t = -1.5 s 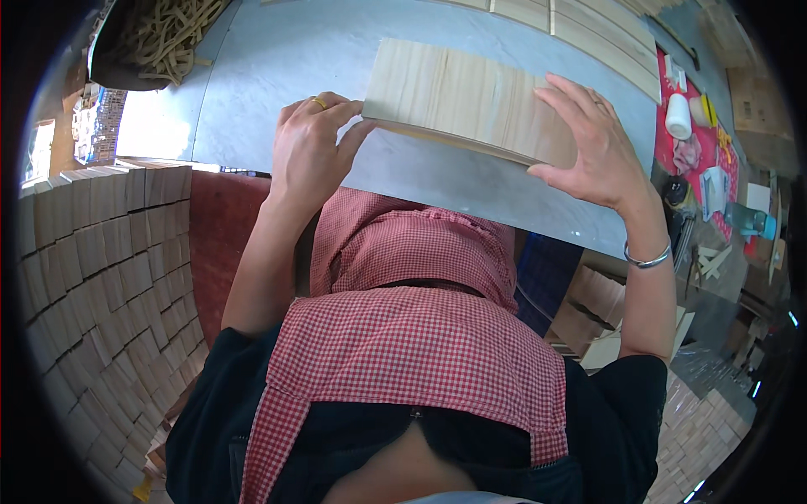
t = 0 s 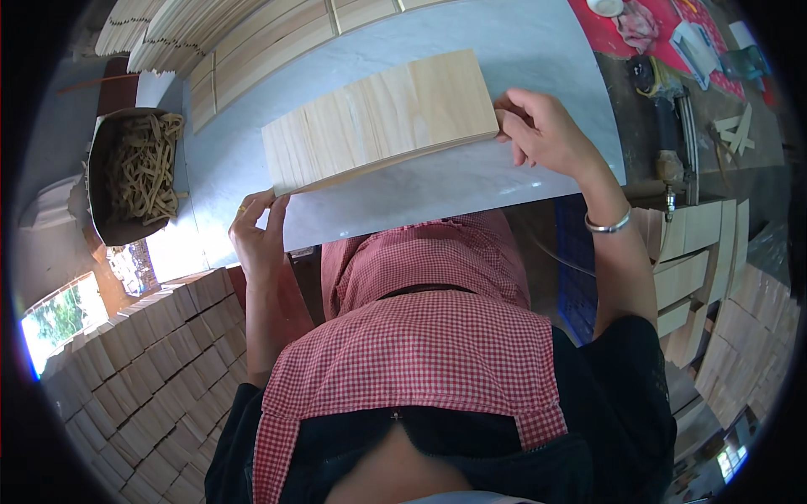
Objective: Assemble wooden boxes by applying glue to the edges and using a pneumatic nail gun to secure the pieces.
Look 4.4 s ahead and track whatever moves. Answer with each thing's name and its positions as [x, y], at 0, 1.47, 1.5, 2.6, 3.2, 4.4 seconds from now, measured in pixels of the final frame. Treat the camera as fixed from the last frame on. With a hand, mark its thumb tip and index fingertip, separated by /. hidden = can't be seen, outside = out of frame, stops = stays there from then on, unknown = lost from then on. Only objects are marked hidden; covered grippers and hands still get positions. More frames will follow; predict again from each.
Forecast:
wooden box with base panel: [381, 122] [373, 128] [374, 128] [368, 126] [376, 115] [389, 107]
yellow pneumatic nail gun: [664, 107] [664, 107] [664, 107] [664, 107] [658, 92] [566, 112]
left hand: [283, 201]/[279, 195] [274, 211]/[267, 202] [272, 213]/[264, 204] [447, 131]/[417, 102] [454, 109]/[426, 79] [470, 98]/[444, 58]
right hand: [502, 129]/[501, 129] [493, 77]/[498, 76] [501, 86]/[505, 84] [513, 135]/[514, 137] [656, 120]/[675, 109] [572, 150]/[590, 155]

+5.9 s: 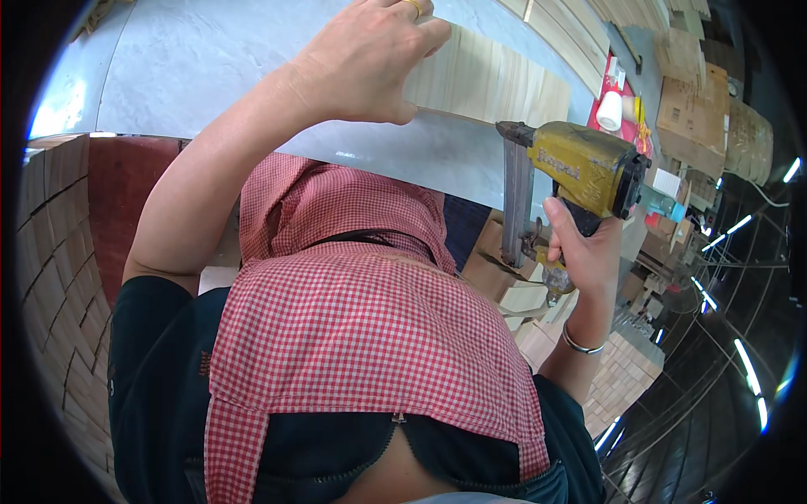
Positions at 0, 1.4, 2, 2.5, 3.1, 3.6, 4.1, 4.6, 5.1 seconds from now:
wooden box with base panel: [469, 76] [513, 66] [430, 56] [427, 64] [423, 80] [427, 86] [423, 89] [452, 87] [402, 73]
yellow pneumatic nail gun: [570, 176] [560, 150] [580, 197] [520, 226] [519, 231] [550, 210] [551, 199] [574, 219] [585, 191]
left hand: [411, 83]/[422, 43] [425, 92]/[474, 23] [407, 126]/[414, 103] outside outside outside outside [437, 86]/[492, 37] [465, 94]/[491, 39]
right hand: [550, 199]/[557, 194] [519, 201]/[535, 172] [556, 221]/[575, 201] [499, 255]/[522, 227] [490, 252]/[520, 222] [527, 241]/[555, 206] [533, 234]/[556, 190] [550, 237]/[573, 215] [561, 207]/[567, 205]

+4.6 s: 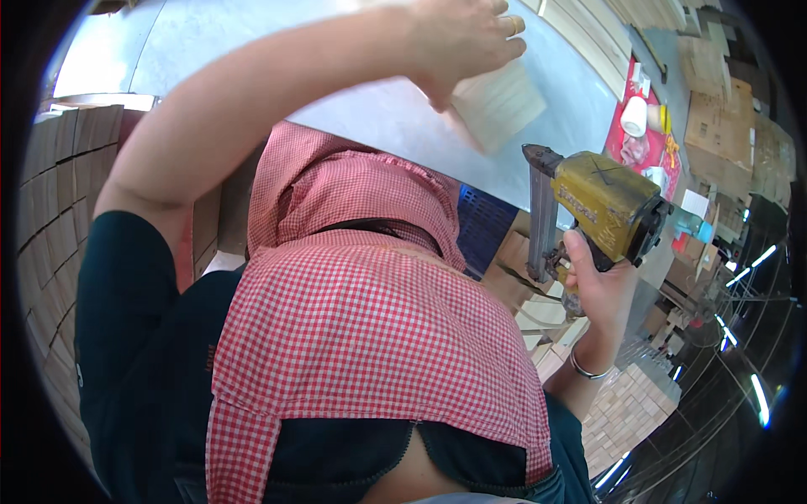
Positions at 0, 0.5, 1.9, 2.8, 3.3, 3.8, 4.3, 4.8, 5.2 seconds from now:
wooden box with base panel: [473, 76] [425, 62] [454, 59] [397, 41] [410, 38] [404, 41] [399, 44] [201, 60] [181, 70]
yellow pneumatic nail gun: [595, 212] [606, 183] [568, 164] [469, 122] [482, 121] [470, 48] [552, 45] [639, 172] [614, 160]
left hand: [458, 75]/[510, 27] [486, 85]/[511, 32] [451, 71]/[441, 20] [356, 92]/outside [360, 97]/outside unknown
right hand: [570, 235]/[595, 215] [583, 203]/[590, 204] [533, 194]/[549, 185] [431, 184]/[471, 135] [433, 184]/[474, 142] [434, 112]/[470, 64] [533, 82]/[558, 66] [620, 191]/[628, 188] [601, 183]/[619, 182]

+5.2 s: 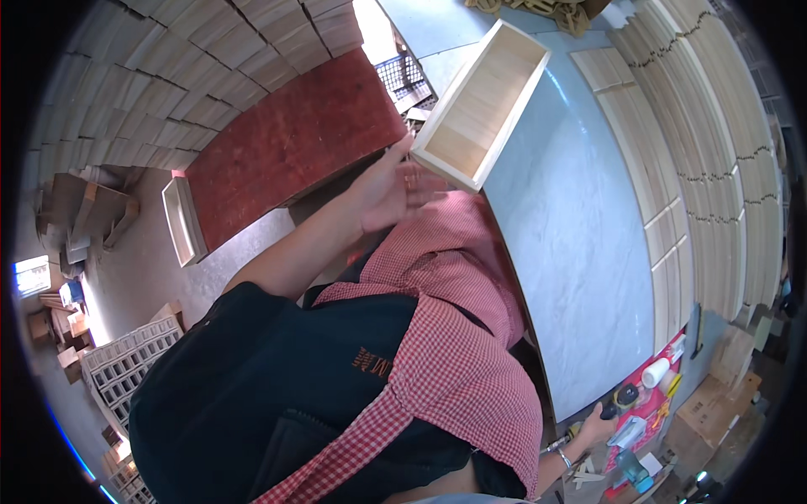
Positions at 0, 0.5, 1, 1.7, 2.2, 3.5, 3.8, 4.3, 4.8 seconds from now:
wooden box with base panel: [482, 106] [473, 101] [278, 149] [212, 199] [203, 201] hidden hidden hidden hidden
yellow pneumatic nail gun: [623, 399] [617, 397] hidden hidden hidden [601, 431] [601, 421] [598, 425] [594, 436]
left hand: [407, 134]/[444, 177] [432, 120]/[433, 132] [272, 184]/[284, 182] [240, 218]/[233, 222] [226, 227]/[226, 230] [584, 407]/[574, 401] [578, 401]/[568, 397] [550, 402]/[548, 394] [524, 396]/[524, 391]
right hand: [602, 410]/[614, 417] [603, 402]/[612, 414] [512, 207]/[535, 218] [540, 240]/[560, 234] [585, 286]/[602, 275] [583, 438]/[586, 432] [577, 431]/[583, 426] [579, 432]/[586, 427] [579, 441]/[583, 434]

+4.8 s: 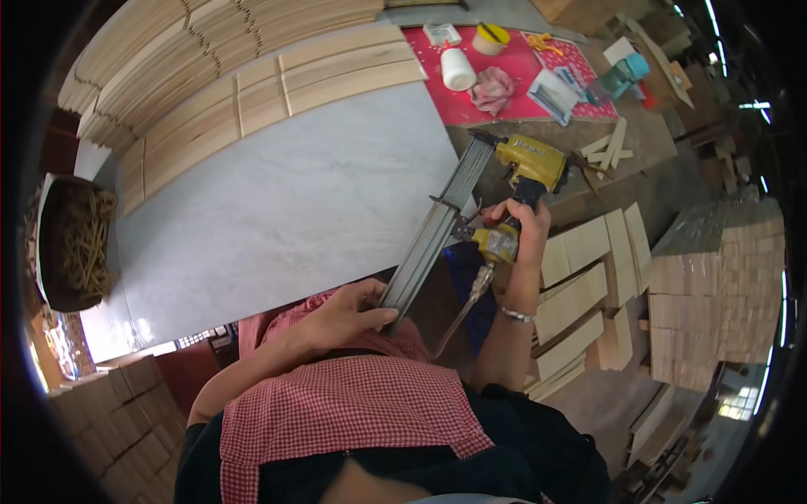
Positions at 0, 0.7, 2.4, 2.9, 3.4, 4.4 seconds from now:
yellow pneumatic nail gun: [504, 186] [511, 177] [503, 181] [504, 169] [510, 168] [506, 177]
strip of nails: hidden [551, 102] [533, 122] [486, 168] [478, 168] hidden
left hand: [392, 316]/[398, 305] [426, 300]/[431, 298] [435, 307]/[430, 293] [437, 307]/[435, 284] [437, 307]/[436, 284] [431, 257]/[432, 227]
right hand: [514, 205]/[508, 195] [558, 115]/[561, 117] [540, 133]/[537, 131] [488, 177]/[491, 166] [478, 179]/[483, 168] [515, 214]/[520, 209]

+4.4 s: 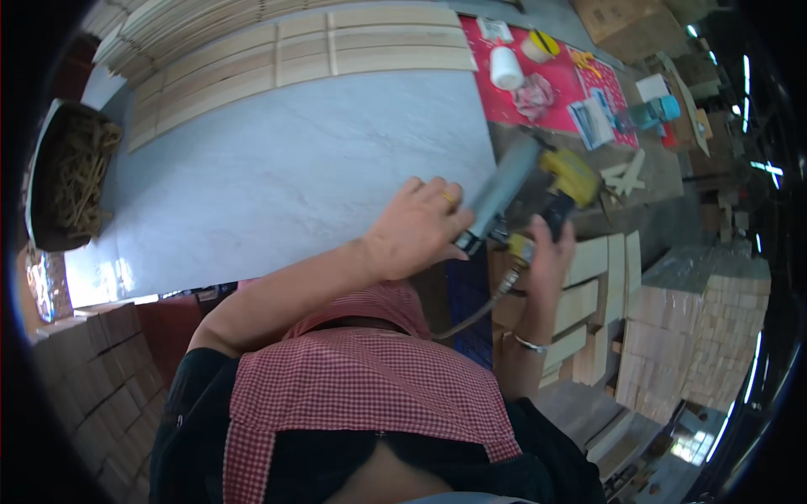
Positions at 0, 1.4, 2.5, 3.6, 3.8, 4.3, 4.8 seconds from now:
grooved wooden strip that folds into a frame: [303, 73] [263, 138] [249, 182] [231, 190] [236, 193] [233, 198] [249, 207]
tan rubber band: hidden hidden hidden hidden hidden [124, 172] [177, 153]
left hand: [458, 249]/[467, 220] [199, 214]/[174, 165] [197, 204]/[191, 180] [223, 242]/[191, 191] [225, 244]/[193, 189] [233, 246]/[197, 189] [229, 260]/[200, 193]
right hand: [540, 222]/[544, 218] [430, 87]/[414, 67] [270, 209]/[270, 199] [232, 194]/[226, 181] [142, 155]/[136, 145] [141, 173]/[142, 168] [187, 153]/[188, 154]

